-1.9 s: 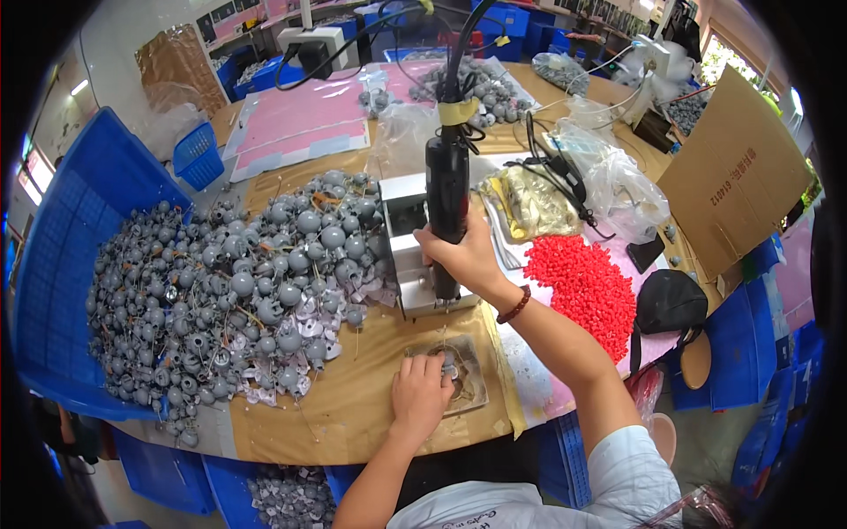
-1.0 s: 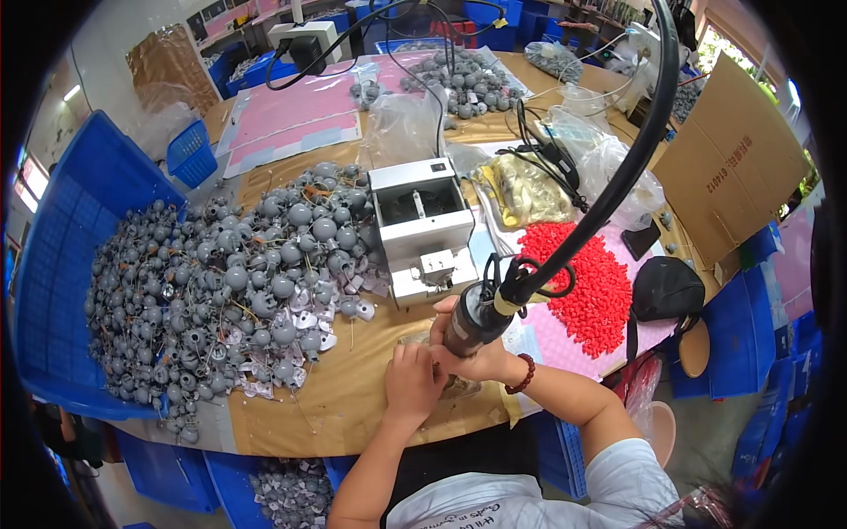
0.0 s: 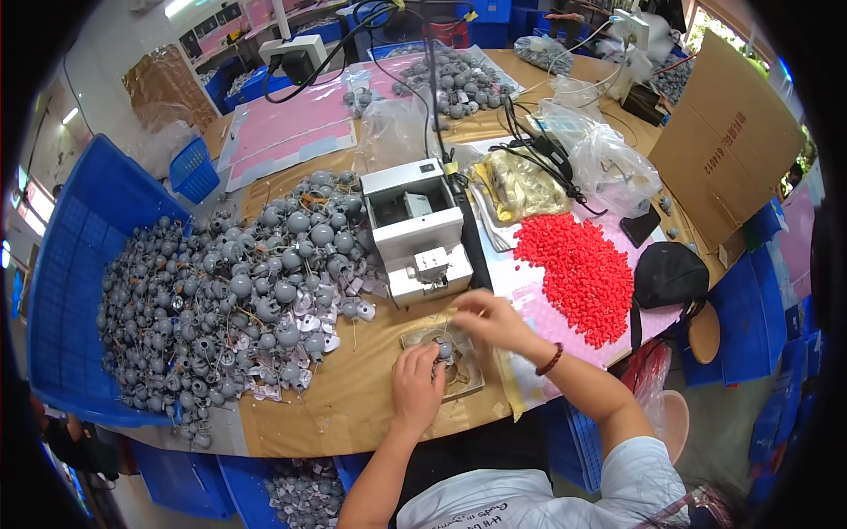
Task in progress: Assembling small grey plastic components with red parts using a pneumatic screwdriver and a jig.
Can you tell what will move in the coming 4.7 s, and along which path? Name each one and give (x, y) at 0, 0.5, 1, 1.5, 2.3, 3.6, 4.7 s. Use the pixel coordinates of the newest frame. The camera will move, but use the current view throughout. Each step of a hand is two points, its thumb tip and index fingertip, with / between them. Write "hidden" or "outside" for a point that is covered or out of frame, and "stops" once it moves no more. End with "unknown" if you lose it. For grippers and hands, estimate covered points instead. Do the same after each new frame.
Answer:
grey ball component with wires: hidden hidden hidden hidden hidden (239, 245) (427, 388)
small pale plastic plate: hidden hidden hidden (359, 303) (445, 361) (440, 354) (440, 354)
small red plastic part: hidden hidden hidden (518, 275) (469, 341) (438, 356) (438, 356)
left hand: (440, 366)/(434, 348) (434, 374)/(425, 356) (308, 445)/(298, 427) (373, 317)/(372, 309) (443, 360)/(448, 346) (245, 257)/(242, 228) (440, 392)/(426, 374)
right hand: (461, 311)/(458, 299) (434, 317)/(428, 315) (520, 274)/(516, 269) (522, 284)/(517, 281) (475, 348)/(469, 340) (459, 340)/(449, 320) (457, 370)/(446, 360)

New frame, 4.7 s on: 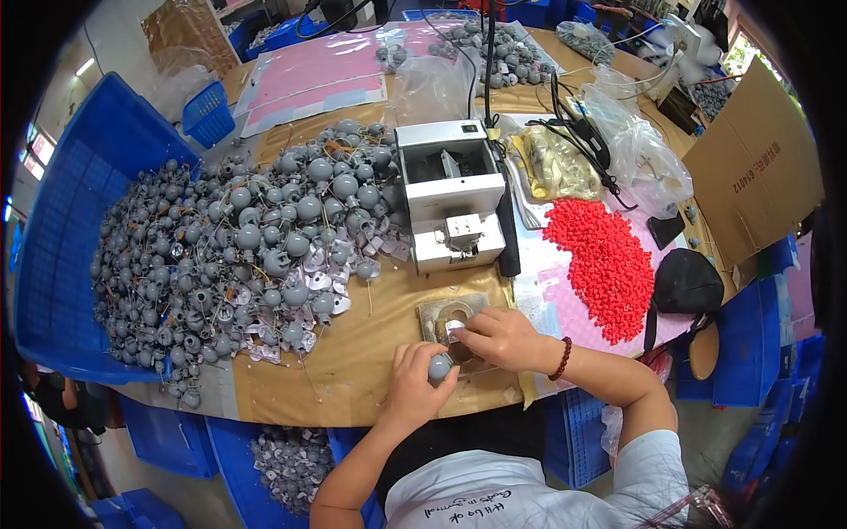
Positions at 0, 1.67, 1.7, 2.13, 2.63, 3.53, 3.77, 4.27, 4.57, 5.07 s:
black powered screwdriver: (506, 222) (506, 222) (506, 222) (506, 222) (506, 222) (557, 160) (470, 145) (504, 247) (501, 262) (499, 307)
grey ball component with wires: (439, 366) (499, 294) (497, 295) (463, 321) (463, 320) (461, 326) (461, 329) (460, 335) (458, 338) (459, 329)
left hand: (452, 371)/(441, 351) (451, 357)/(452, 334) (451, 357)/(451, 334) (448, 357)/(450, 336) (458, 344)/(455, 317) (456, 340)/(453, 316) (457, 339)/(453, 318) (454, 340)/(453, 318) (455, 339)/(450, 325) (457, 338)/(449, 326)
right hand: (472, 350)/(463, 337) (498, 312)/(490, 288) (495, 312)/(488, 286) (467, 333)/(454, 307) (464, 326)/(455, 291) (483, 196)/(515, 132) (435, 183)/(450, 142) (452, 295)/(464, 221) (447, 311)/(456, 240) (447, 334)/(450, 282)

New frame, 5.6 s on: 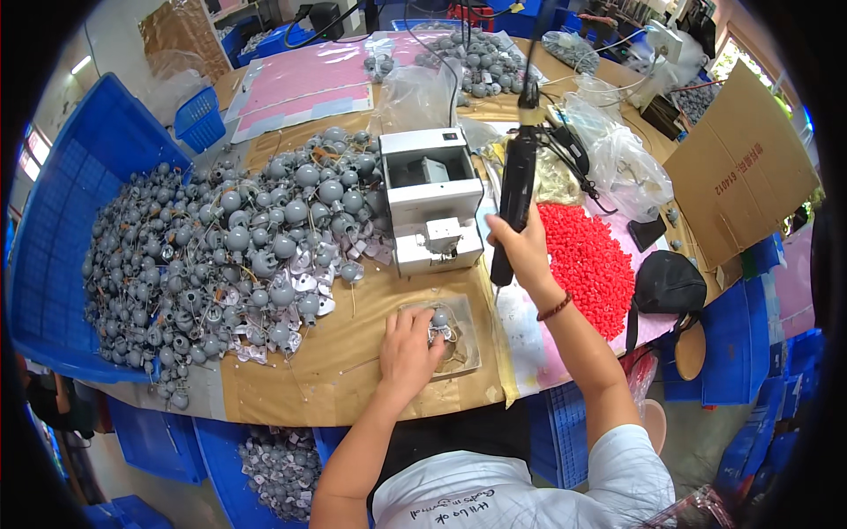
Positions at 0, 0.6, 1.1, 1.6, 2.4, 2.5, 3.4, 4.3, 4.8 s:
black powered screwdriver: (515, 198) (483, 216) stops
grey ball component with wires: hidden hidden hidden hidden hidden hidden hidden (271, 314) (359, 300)
small pale plastic plate: hidden hidden hidden hidden (308, 305) (309, 305) (431, 333) stops
small red plastic part: hidden hidden hidden hidden (507, 306) (499, 315) (434, 330) stops
left hand: (436, 338)/(431, 314) (434, 345)/(430, 326) (308, 391)/(309, 377) (345, 321)/(348, 305) (334, 325)/(334, 312) (335, 325)/(336, 314) (435, 346)/(431, 323) (252, 308)/(250, 297) (341, 293)/(344, 284)
right hand: (488, 223)/(499, 205) (438, 296)/(435, 295) (539, 255)/(534, 250) (545, 255)/(541, 252) (508, 313)/(507, 307) (502, 321)/(501, 315) (444, 340)/(445, 333) (463, 318)/(459, 304) (435, 315)/(430, 308)

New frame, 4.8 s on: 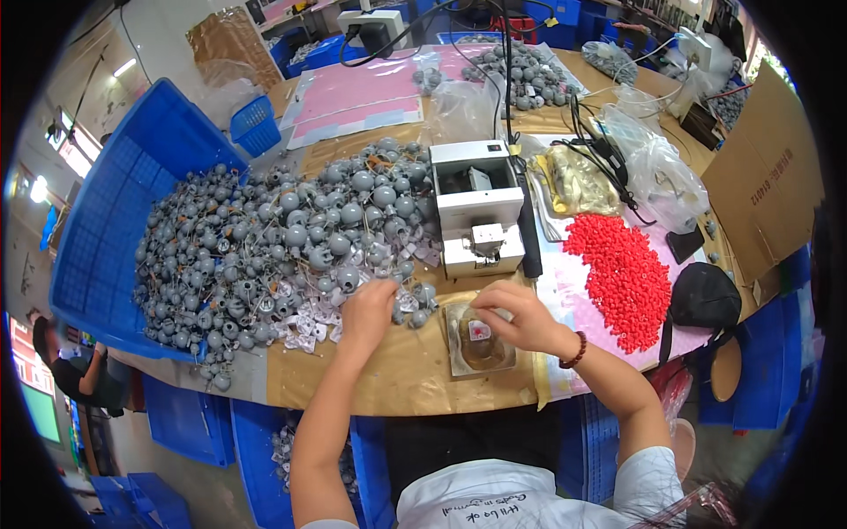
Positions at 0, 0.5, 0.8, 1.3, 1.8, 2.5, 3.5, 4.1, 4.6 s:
grey ball component with wires: (406, 299) (394, 303) (401, 203) (434, 343) (457, 375) (457, 376) (523, 309) (491, 322) (482, 317)
grey ball component with wires: (417, 316) (380, 310) (398, 336) stops
left hand: (391, 291)/(393, 284) (389, 332)/(389, 325) (370, 337)/(371, 327) (434, 371)/(404, 318) (470, 381)/(462, 360) (467, 385)/(459, 360) (469, 355)/(477, 334) (468, 357)/(475, 337) (474, 346)/(475, 328)
right hand: (476, 314)/(472, 307) (403, 285)/(400, 278) (426, 206)/(421, 196) (453, 325)/(445, 324) (493, 353)/(479, 337) (496, 364)/(480, 345) (517, 324)/(516, 312) (494, 331)/(484, 307) (482, 332)/(477, 308)

